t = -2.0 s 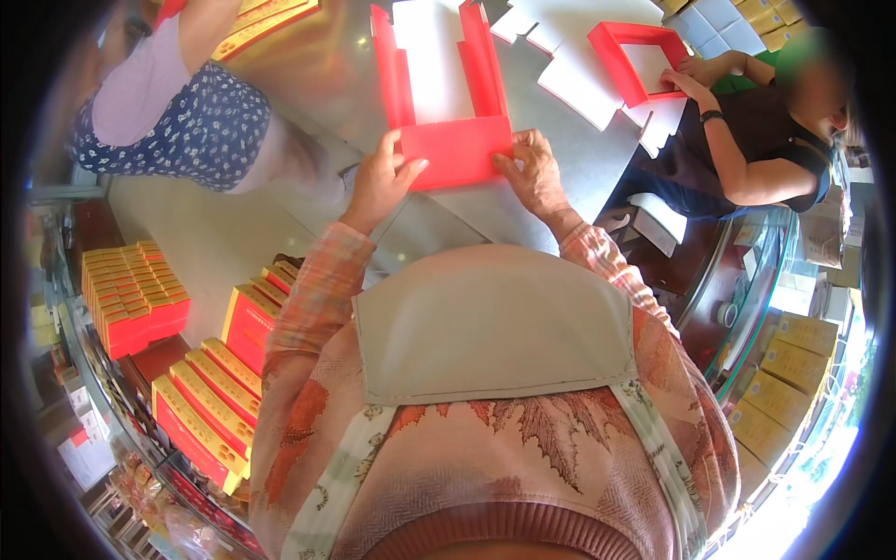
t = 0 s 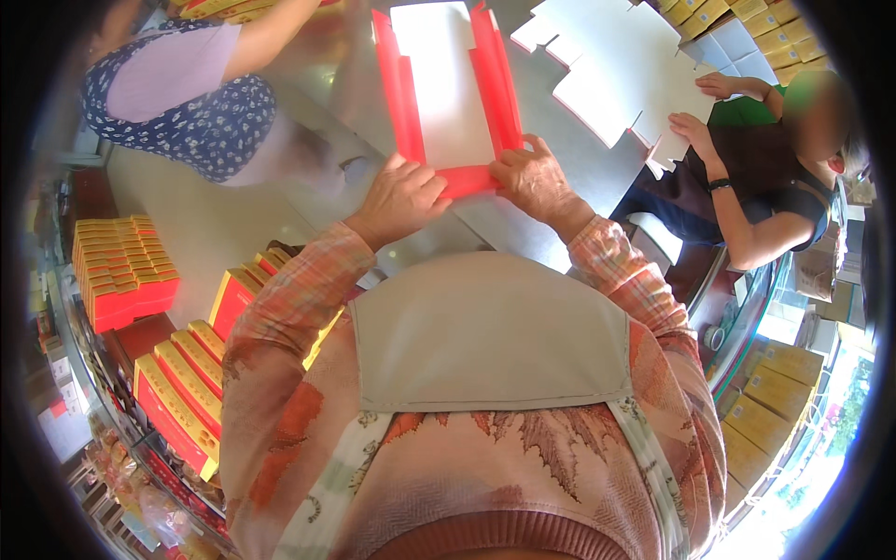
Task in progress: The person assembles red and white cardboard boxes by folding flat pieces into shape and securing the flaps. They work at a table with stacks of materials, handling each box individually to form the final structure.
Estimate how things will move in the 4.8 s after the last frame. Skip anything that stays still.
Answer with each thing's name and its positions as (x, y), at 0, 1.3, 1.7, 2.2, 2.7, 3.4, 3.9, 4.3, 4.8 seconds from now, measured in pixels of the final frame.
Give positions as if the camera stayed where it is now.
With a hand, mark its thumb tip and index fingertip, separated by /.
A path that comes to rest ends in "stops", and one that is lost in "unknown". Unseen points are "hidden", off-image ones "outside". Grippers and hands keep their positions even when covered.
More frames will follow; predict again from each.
red and white cardboard box: (449, 101) (422, 113) (404, 125) (422, 121) (417, 122) (412, 129) (420, 120) (472, 111) (478, 117)
left hand: (442, 197)/(440, 182) (438, 182)/(413, 179) (426, 243)/(413, 220) (449, 236)/(456, 217) (455, 231)/(450, 228) (466, 227)/(454, 220) (471, 215)/(462, 203) (463, 180)/(459, 170) (486, 218)/(479, 200)
right hand: (500, 186)/(497, 175) (481, 204)/(473, 206) (474, 214)/(458, 210) (481, 227)/(469, 209) (472, 234)/(466, 217) (480, 222)/(469, 209) (481, 209)/(469, 200) (516, 187)/(509, 172) (520, 157)/(498, 136)

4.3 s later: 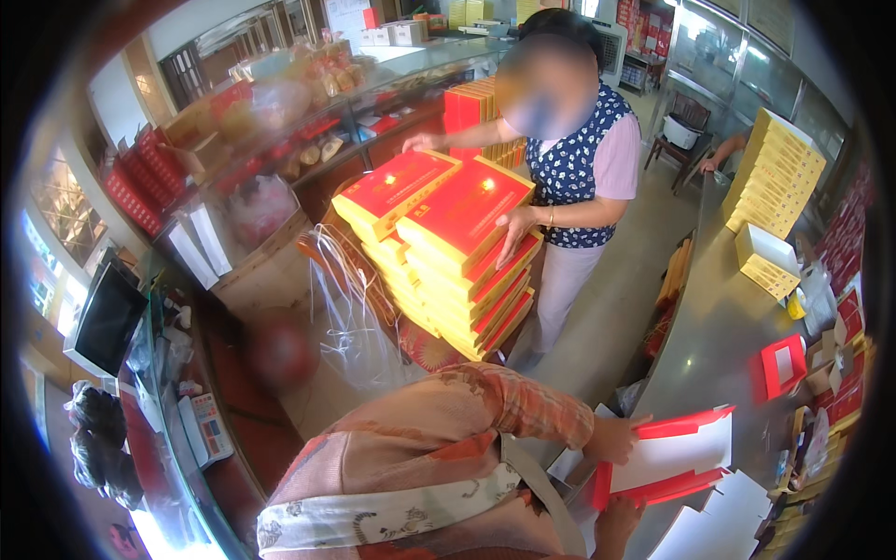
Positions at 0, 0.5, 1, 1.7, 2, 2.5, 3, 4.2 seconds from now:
red and white cardboard box: (661, 456) (653, 463) (655, 470) (655, 473) (654, 470) (654, 473) (661, 450) (622, 475)
left hand: (604, 462)/(612, 457) (571, 485)/(586, 477) (567, 483)/(580, 478) (559, 483)/(575, 477) (558, 482)/(570, 475) (564, 495)/(576, 483) (618, 453)/(636, 456) (549, 465)/(565, 463)
right hand: (599, 504)/(612, 496) (616, 503)/(633, 482) (608, 509)/(624, 490) (573, 513)/(568, 485) (568, 515)/(561, 484) (580, 511)/(588, 498) (632, 472)/(637, 474) (592, 542)/(603, 524)

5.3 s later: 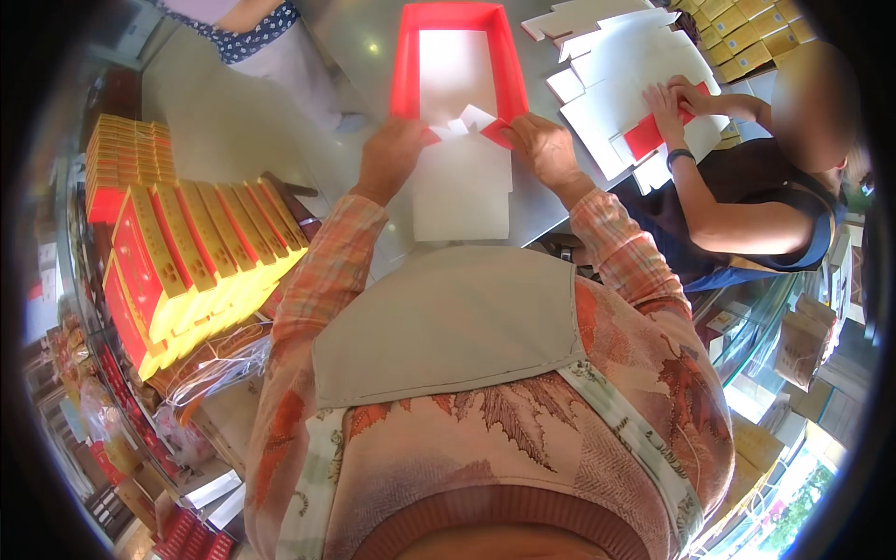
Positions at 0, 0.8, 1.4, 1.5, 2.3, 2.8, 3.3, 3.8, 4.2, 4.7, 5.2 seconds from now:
red and white cardboard box: (458, 81) (458, 78) (455, 80) (458, 80) (448, 82) (452, 79) (450, 77) (450, 77) (451, 81) (451, 95) (429, 111)
left hand: (428, 134)/(422, 130) (416, 160)/(440, 141) (414, 165)/(436, 131) (414, 164)/(436, 134) (422, 167)/(423, 153) (428, 134)/(423, 108) (436, 139)/(447, 102) (464, 136)/(455, 108) (457, 166)/(447, 162) (449, 203)/(455, 177) (429, 192)/(424, 166)
right hand: (503, 133)/(516, 133) (492, 141)/(499, 144) (502, 150)/(484, 133) (507, 153)/(482, 133) (503, 153)/(504, 144) (498, 135)/(509, 130) (487, 153)/(488, 132) (482, 155)/(482, 138) (483, 157)/(489, 152) (498, 165)/(488, 167) (498, 170)/(484, 171)

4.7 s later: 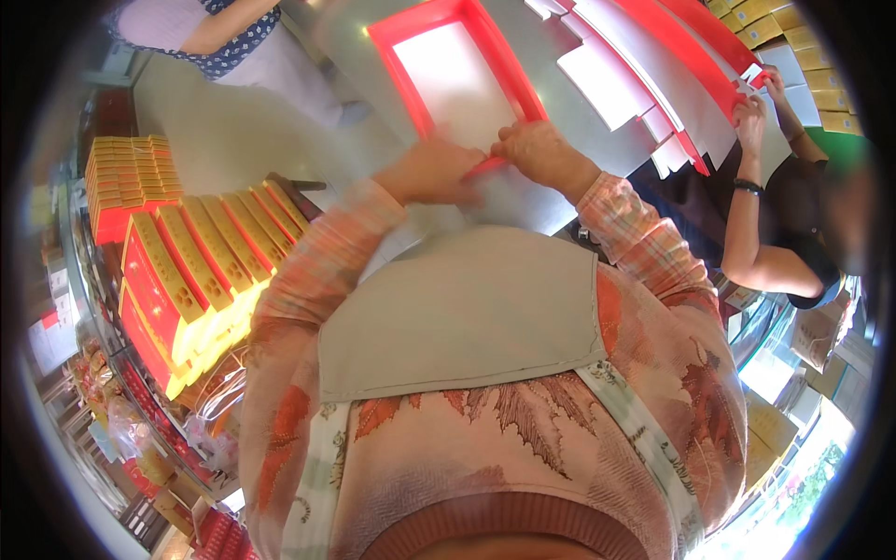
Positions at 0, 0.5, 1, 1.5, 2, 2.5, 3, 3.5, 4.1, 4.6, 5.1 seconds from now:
red and white cardboard box: (458, 84) (438, 103) (440, 101) (440, 106) (436, 109) (434, 107) (440, 106) (470, 91) (476, 96) stops
left hand: (467, 196)/(470, 170) (445, 187)/(438, 161) (411, 173)/(420, 130) (401, 149)/(399, 122) (463, 210)/(451, 185) (453, 203)/(440, 195) (441, 200)/(439, 185) (457, 195)/(462, 173) (464, 195)/(456, 177) (461, 187)/(454, 173) (460, 188)/(453, 179)
right hand: (513, 153)/(503, 155) (513, 159)/(499, 161) (513, 159)/(500, 163) (511, 158)/(500, 162) (502, 177)/(480, 171) (494, 193)/(470, 182) (481, 192)/(455, 184) (510, 154)/(495, 141) (529, 141)/(511, 118) (521, 170)/(492, 152) (514, 188)/(470, 177)

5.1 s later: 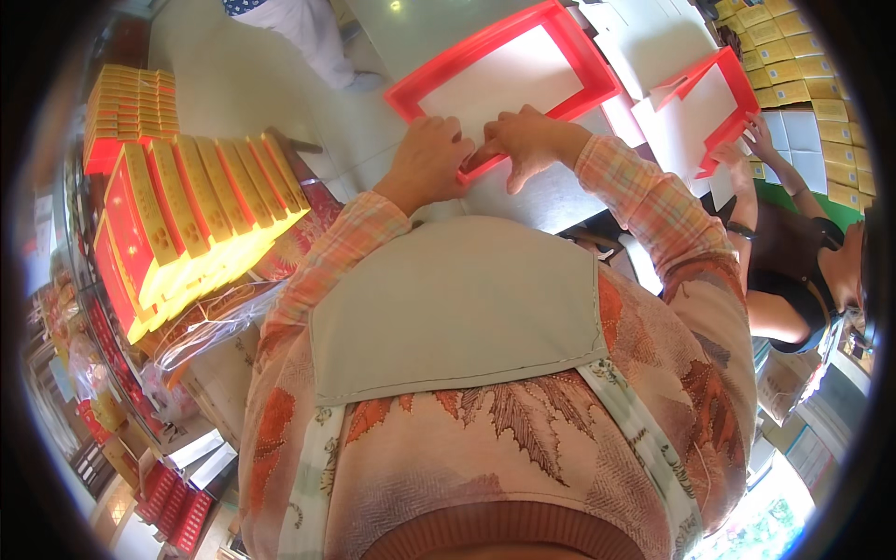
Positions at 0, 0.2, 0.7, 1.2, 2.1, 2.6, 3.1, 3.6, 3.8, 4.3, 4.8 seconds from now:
red and white cardboard box: (500, 90) (500, 88) (481, 70) (461, 35) outside outside hidden hidden hidden hidden hidden
red and white cardboard box blank: hidden hidden hidden (663, 82) (663, 82) (663, 82) (663, 77) (556, 62) (535, 58) (498, 61) (516, 53)
left hand: (462, 176)/(457, 165) (461, 175)/(459, 161) (472, 174)/(468, 145) (461, 135)/(460, 118) (462, 58)/(462, 31) (460, 62)/(463, 37) (464, 63)/(465, 38) (404, 31)/(424, 29) (387, 74)/(389, 62) (364, 77)/(353, 51) (376, 80)/(365, 44)
right hand: (516, 187)/(474, 166) (513, 187)/(475, 166) (467, 185)/(473, 159) (513, 161)/(520, 135) (511, 163)/(520, 141) (620, 119)/(640, 97) (663, 112)/(662, 109) (482, 11)/outside (603, 78)/(636, 61) (584, 144)/(620, 117) (587, 131)/(625, 107)

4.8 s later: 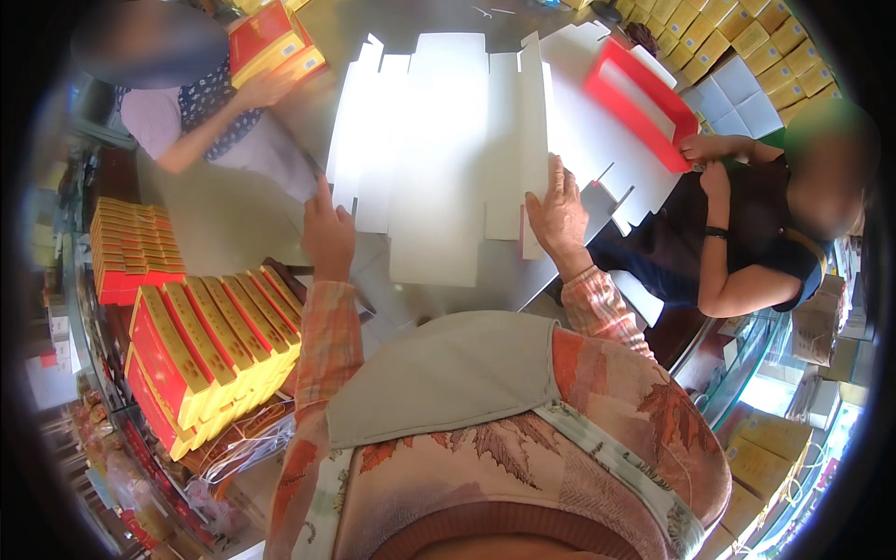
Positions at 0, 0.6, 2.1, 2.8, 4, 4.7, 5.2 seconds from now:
red and white cardboard box blank: (441, 154) (433, 142) (421, 155) (408, 157) (420, 136) (420, 142) (416, 153)
left hand: (340, 208)/(321, 178) (367, 199)/(358, 173) (359, 168)/(359, 157) (342, 200)/(371, 179) (401, 198)/(394, 190) (410, 211)/(419, 193) (400, 210)/(407, 199)
right hand: (532, 195)/(559, 157) (537, 174)/(551, 138) (491, 172)/(510, 156) (494, 209)/(478, 194) (467, 192)/(471, 182) (455, 201)/(446, 188) (450, 200)/(444, 197)

